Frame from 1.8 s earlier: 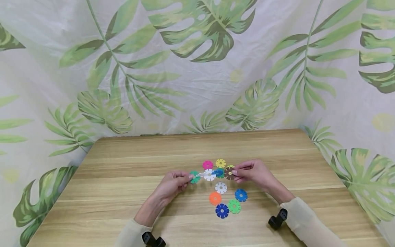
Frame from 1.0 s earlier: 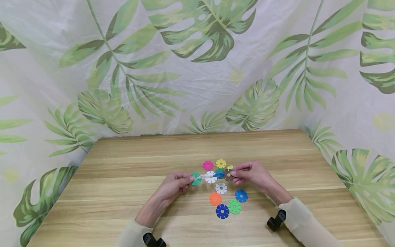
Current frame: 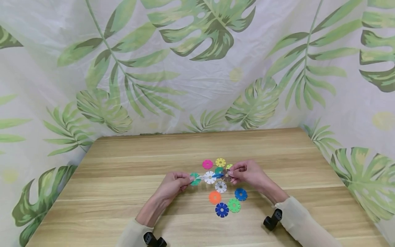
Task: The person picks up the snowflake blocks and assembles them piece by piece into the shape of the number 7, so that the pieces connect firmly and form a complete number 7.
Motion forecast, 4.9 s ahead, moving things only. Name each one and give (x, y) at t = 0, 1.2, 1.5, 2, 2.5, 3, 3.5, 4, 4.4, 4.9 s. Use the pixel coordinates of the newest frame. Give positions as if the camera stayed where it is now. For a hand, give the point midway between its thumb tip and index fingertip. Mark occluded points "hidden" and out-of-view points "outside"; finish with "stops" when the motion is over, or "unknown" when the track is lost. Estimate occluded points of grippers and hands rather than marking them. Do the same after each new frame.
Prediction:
green, white and blue snowflake block chain: (208, 178) (209, 180) (209, 179) (210, 180) (210, 181) (204, 176) (200, 174) stops
brown snowflake block: (226, 175) (226, 176) (226, 174) (224, 170) (221, 168) (212, 162) (206, 159) (203, 156) stops
left hand: (187, 179) (188, 181) (188, 181) (190, 186) (192, 191) (189, 189) (187, 189) (185, 188) stops
right hand: (222, 173) (219, 173) (220, 172) (217, 167) (217, 165) (224, 179) (229, 191) (231, 193) (232, 193) (233, 190)

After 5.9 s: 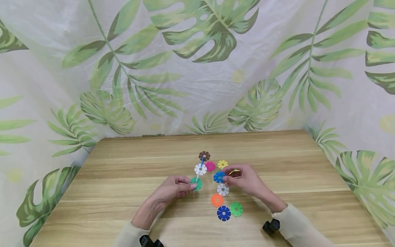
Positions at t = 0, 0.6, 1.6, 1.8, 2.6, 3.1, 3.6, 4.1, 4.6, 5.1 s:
brown snowflake block: (204, 156) (201, 152) (198, 154) (197, 154) (197, 155) (201, 152) (197, 149) stops
light blue snowflake block: (220, 177) (209, 180) (204, 184) (203, 185) (204, 185) (205, 183) (203, 181) stops
right hand: (215, 176) (205, 180) (200, 185) (200, 186) (202, 187) (202, 183) (219, 175) (225, 170) stops

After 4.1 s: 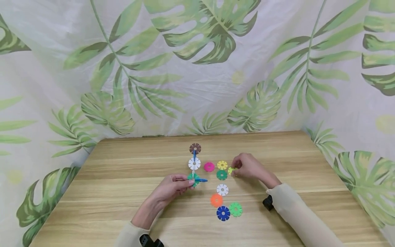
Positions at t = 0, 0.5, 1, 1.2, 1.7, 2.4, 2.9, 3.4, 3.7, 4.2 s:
lime yellow snowflake block: (232, 171) (233, 170) (233, 170) (233, 169) (234, 171) (221, 179) (213, 180) (209, 181) stops
right hand: (225, 171) (224, 170) (225, 170) (226, 170) (227, 168) (216, 176) (210, 179) (206, 180) stops

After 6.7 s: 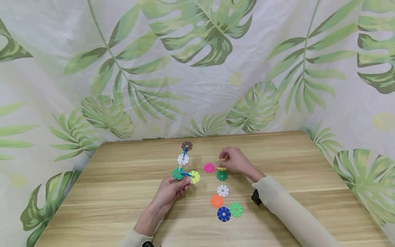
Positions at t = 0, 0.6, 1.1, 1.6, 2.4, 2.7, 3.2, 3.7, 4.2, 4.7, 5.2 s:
yellow snowflake block: (222, 167) (222, 166) (221, 166) (219, 164) (209, 178) (207, 179) (206, 177) (204, 176) (205, 175) (204, 176) (205, 179)
right hand: (212, 162) (216, 165) (216, 164) (214, 163) (205, 179) (203, 179) (202, 178) (200, 180) (200, 178) (200, 178) (201, 182)

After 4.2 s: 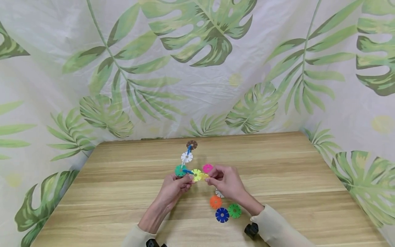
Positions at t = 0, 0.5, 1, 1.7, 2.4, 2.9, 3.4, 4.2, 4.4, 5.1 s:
pink snowflake block: (208, 168) (208, 168) (208, 168) (208, 168) (208, 168) (208, 167) (209, 167) (210, 165) (208, 168) (207, 178)
right hand: (199, 179) (199, 178) (200, 183) (195, 181) (196, 168) (201, 167) (203, 166) (204, 164) (204, 166) (203, 176)

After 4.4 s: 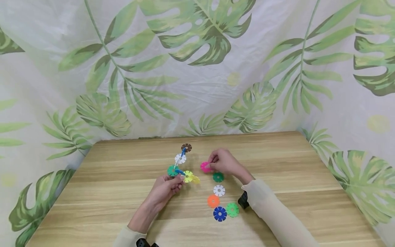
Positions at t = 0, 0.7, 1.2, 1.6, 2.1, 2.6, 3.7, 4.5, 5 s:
green, white and blue snowflake block chain: (180, 160) (179, 159) (180, 160) (179, 160) (179, 159) (179, 158) (179, 152) (175, 152) (173, 152)
brown snowflake block: (186, 148) (186, 147) (186, 147) (185, 147) (185, 145) (184, 145) (186, 139) (183, 139) (181, 139)
light blue snowflake block: (180, 172) (179, 172) (180, 172) (180, 172) (181, 172) (181, 172) (178, 166) (173, 166) (171, 165)
lime yellow snowflake block: (188, 176) (187, 176) (188, 176) (188, 176) (189, 175) (188, 175) (186, 170) (180, 170) (178, 169)
yellow snowflake block: (195, 179) (194, 179) (195, 179) (195, 178) (197, 177) (196, 176) (193, 173) (188, 174) (186, 173)
pink snowflake block: (206, 167) (205, 178) (206, 183) (206, 183) (205, 181) (204, 180) (201, 178) (193, 178) (191, 177)
right hand: (202, 165) (201, 176) (201, 181) (201, 181) (200, 180) (200, 179) (196, 176) (196, 174) (208, 174)

